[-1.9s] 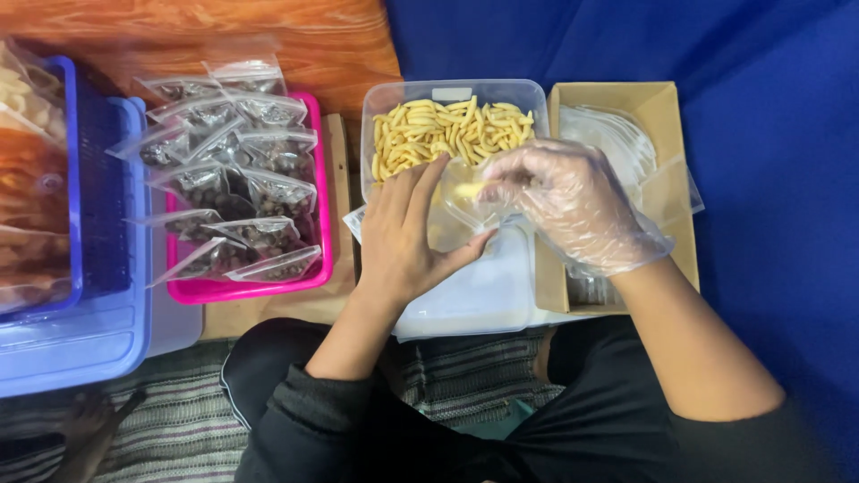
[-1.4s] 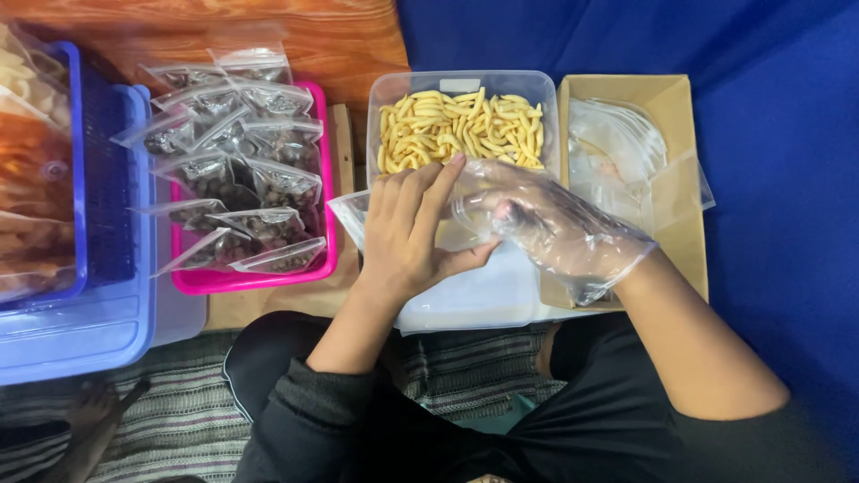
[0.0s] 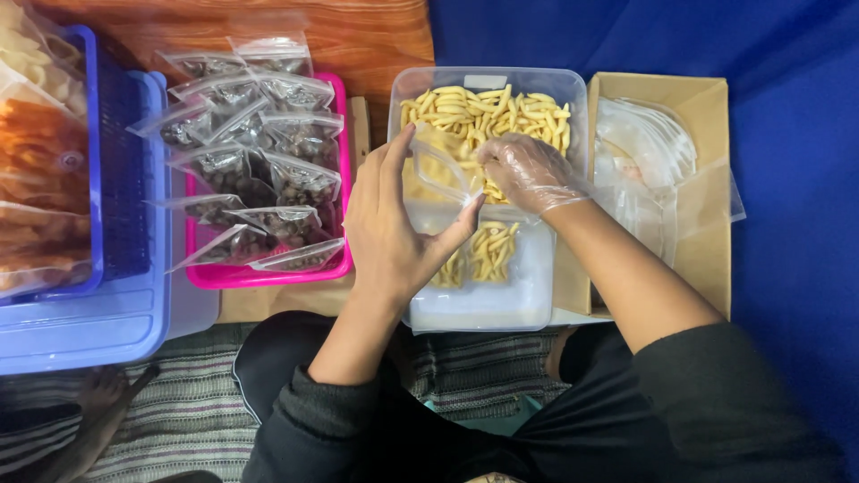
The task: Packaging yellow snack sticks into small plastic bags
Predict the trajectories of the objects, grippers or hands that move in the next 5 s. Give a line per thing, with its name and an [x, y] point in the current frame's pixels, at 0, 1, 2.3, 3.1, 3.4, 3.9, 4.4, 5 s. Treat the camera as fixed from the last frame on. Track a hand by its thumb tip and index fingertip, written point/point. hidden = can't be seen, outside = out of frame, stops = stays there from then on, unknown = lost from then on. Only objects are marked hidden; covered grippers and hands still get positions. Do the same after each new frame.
clear plastic zip bag: [432, 182] [467, 202] [433, 180] [462, 192] [468, 193] [444, 183] [411, 172] [406, 165]
pinch of yellow snack sticks: hidden hidden hidden [496, 158] [483, 179] hidden hidden hidden
left hand: [477, 193]/[409, 126] [515, 227]/[478, 150] [480, 193]/[408, 124] [507, 204]/[455, 137] [509, 209]/[468, 143] [484, 197]/[430, 133] [453, 180]/[378, 119] [455, 179]/[377, 116]
right hand: [487, 165]/[482, 162] [514, 191]/[515, 178] [476, 153]/[469, 137] [489, 168]/[491, 141] [494, 173]/[480, 161] [516, 126]/[482, 125] [477, 140]/[472, 114] [464, 129]/[463, 109]

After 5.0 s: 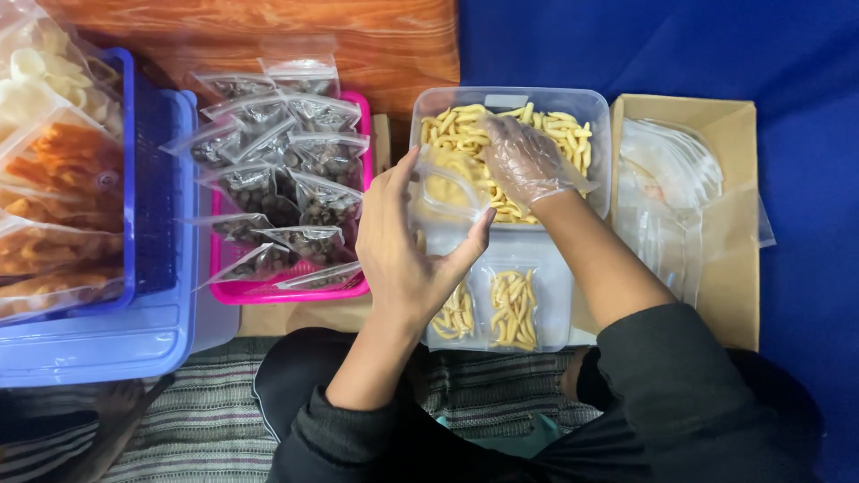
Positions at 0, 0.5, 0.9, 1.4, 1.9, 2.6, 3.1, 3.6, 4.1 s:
clear plastic zip bag: [440, 196] [458, 203] [483, 213] [494, 224] [496, 235] [505, 223] [509, 178] [505, 196] [500, 205]
small bunch of yellow snack sticks: hidden [525, 143] [549, 151] [542, 193] [526, 224] hidden hidden hidden hidden
left hand: [488, 209]/[413, 149] [502, 214]/[439, 153] [525, 230]/[484, 162] [531, 233]/[501, 167] [539, 252]/[523, 189] [550, 249]/[523, 170] [467, 203]/[442, 181] [486, 210]/[477, 206] [498, 219]/[480, 201]
right hand: [486, 149]/[485, 129] [527, 157]/[520, 146] [549, 167]/[544, 145] [557, 210]/[541, 188] [551, 225]/[525, 211] [530, 228]/[501, 232] [602, 174]/[562, 177] [573, 211]/[542, 180] [559, 212]/[535, 189]

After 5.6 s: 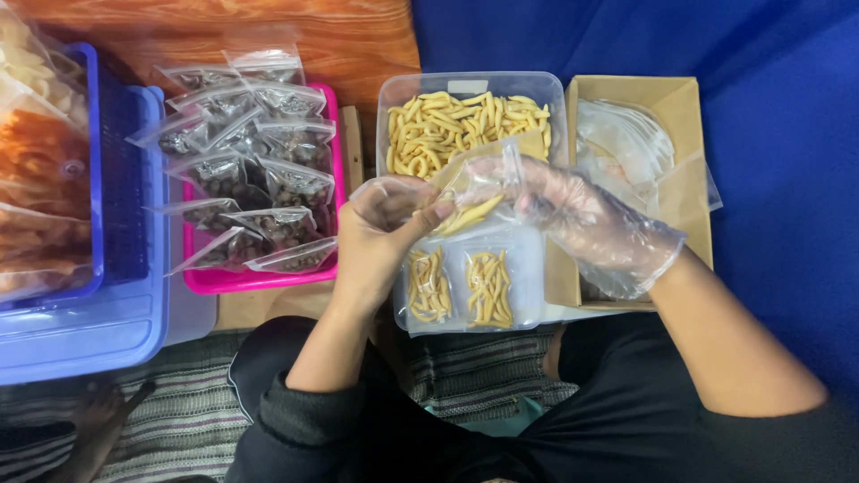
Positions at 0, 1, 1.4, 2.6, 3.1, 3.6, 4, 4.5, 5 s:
clear plastic zip bag: [451, 188] [440, 159] [429, 184] [465, 203] [474, 220] [487, 196] [479, 205] [469, 199] [459, 204]
left hand: [453, 205]/[429, 185] [423, 192]/[402, 166] [415, 194]/[407, 181] [467, 222]/[459, 208] [465, 215]/[459, 211] [466, 222]/[468, 205] [473, 224]/[462, 202] [453, 208]/[452, 198] [463, 206]/[443, 200]
right hand: [509, 198]/[469, 164] [500, 190]/[481, 139] [469, 222]/[442, 179] [522, 235]/[488, 208] [517, 251]/[489, 234] [546, 235]/[513, 218] [521, 250]/[501, 233] [503, 236]/[480, 212] [500, 227]/[482, 195]

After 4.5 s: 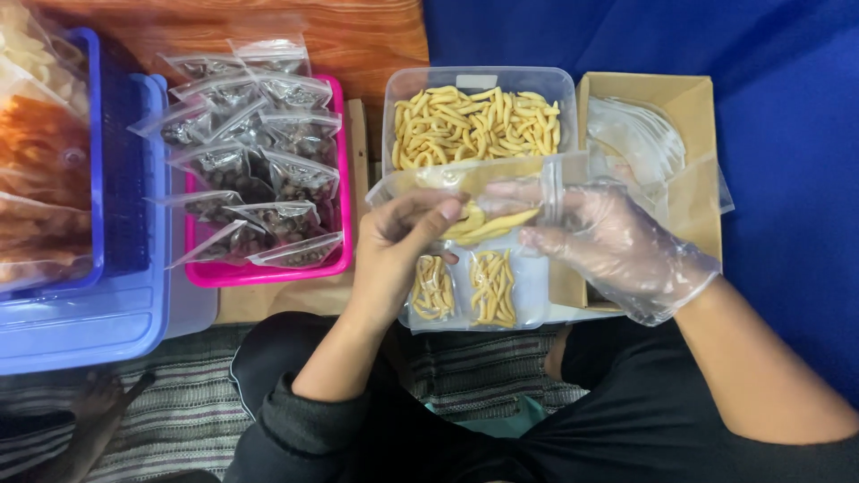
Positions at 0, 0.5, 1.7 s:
left hand: [460, 206]/[459, 195] [470, 204]/[449, 197] [466, 220]/[440, 211]
right hand: [511, 236]/[487, 211] [509, 226]/[490, 193] [527, 224]/[494, 190]

